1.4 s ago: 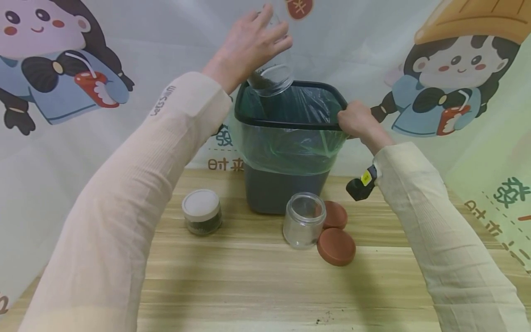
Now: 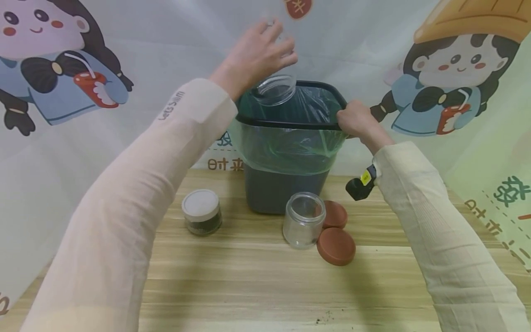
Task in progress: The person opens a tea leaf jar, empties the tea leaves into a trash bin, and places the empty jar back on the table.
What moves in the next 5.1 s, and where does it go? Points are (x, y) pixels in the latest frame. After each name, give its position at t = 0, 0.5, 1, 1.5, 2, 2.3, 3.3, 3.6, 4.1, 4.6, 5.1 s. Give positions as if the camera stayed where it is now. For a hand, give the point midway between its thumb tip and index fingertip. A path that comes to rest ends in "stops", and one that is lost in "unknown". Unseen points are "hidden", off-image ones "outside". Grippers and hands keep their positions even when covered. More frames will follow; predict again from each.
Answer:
clear plastic jar: (270, 67) (274, 78) (281, 88) (280, 89) (278, 71) (276, 65) (268, 63) (265, 65) (269, 80) (280, 90) (277, 89)
left hand: (270, 59) (278, 73) (278, 82) (277, 87) (268, 63) (256, 71) (250, 60) (255, 54) (269, 76) (275, 89) (272, 88)

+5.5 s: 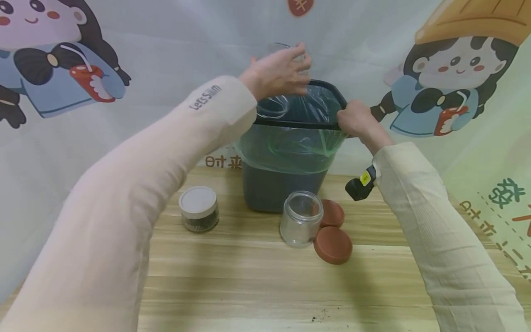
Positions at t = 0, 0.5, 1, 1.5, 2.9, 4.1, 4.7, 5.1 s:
clear plastic jar: (275, 83) (270, 63) (256, 45) (237, 46) (237, 200) (253, 223) (259, 219) (264, 217)
left hand: (272, 80) (258, 52) (241, 60) (232, 61) (238, 204) (247, 222) (252, 220) (254, 219)

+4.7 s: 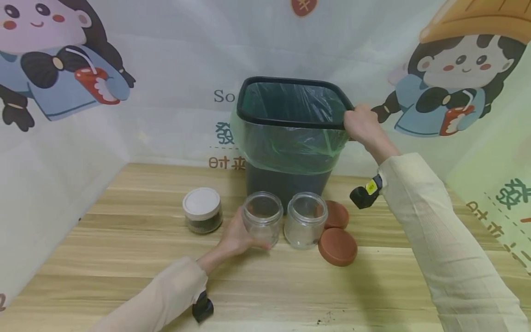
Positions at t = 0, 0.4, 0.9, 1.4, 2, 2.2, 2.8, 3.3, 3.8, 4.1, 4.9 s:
small jar of tea leaves: (203, 216) (203, 216) (203, 216) (203, 216) (203, 216) (203, 216) (203, 216) (203, 218) (205, 223) (208, 229) (229, 258)
white lid: (202, 202) (202, 202) (202, 202) (202, 202) (202, 202) (202, 202) (202, 202) (200, 203) (203, 209) (207, 216) (227, 246)
left hand: (255, 221) (257, 220) (256, 221) (241, 225) (212, 232) (200, 228) (186, 212) (197, 208) (200, 210) (206, 218) (227, 244)
right hand: (338, 118) (337, 118) (335, 110) (333, 147) (282, 190) (262, 195) (216, 198) (209, 200) (208, 207) (208, 213) (224, 239)

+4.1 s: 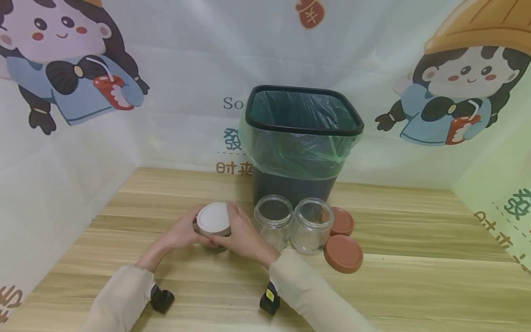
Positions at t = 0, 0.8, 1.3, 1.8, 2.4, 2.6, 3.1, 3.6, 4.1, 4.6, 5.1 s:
small jar of tea leaves: (215, 231) (235, 260) (253, 270) (271, 277) (281, 275) stops
white lid: (214, 219) (233, 248) (252, 258) (271, 264) (281, 263) stops
left hand: (213, 221) (233, 247) (245, 257) (261, 263) (273, 262) stops
right hand: (215, 216) (230, 241) (248, 251) (265, 256) (268, 255) (268, 254) (270, 250) (269, 254) stops

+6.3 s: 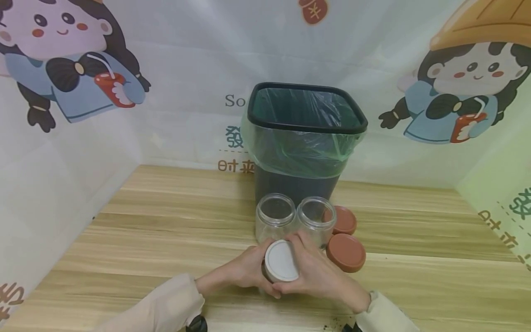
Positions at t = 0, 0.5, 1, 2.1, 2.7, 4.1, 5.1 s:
white lid: (284, 261) (284, 263) (284, 263) (284, 261) (283, 261) (284, 261) (333, 277)
right hand: (271, 255) (272, 256) (270, 256) (274, 255) (269, 256) (272, 254) (315, 267)

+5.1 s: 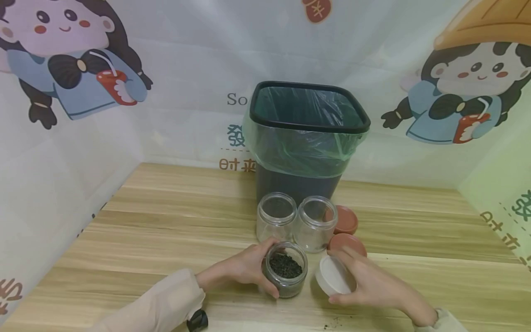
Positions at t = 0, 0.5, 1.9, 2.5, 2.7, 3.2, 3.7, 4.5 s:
small jar of tea leaves: (285, 270) (286, 270) (283, 270) (256, 253) (244, 235) (225, 194) (214, 155) (221, 98)
white lid: (334, 277) (337, 283) (342, 257) stops
red-brown lid: (348, 247) (350, 246) (359, 231) stops
red-brown lid: (344, 219) (344, 219) (342, 205) stops
left hand: (274, 264) (274, 264) (274, 263) (252, 246) (242, 231) (226, 195) (216, 160) (221, 105)
right hand: (316, 266) (320, 276) (324, 251) (330, 237) (334, 226) (346, 183) (354, 131) (342, 112)

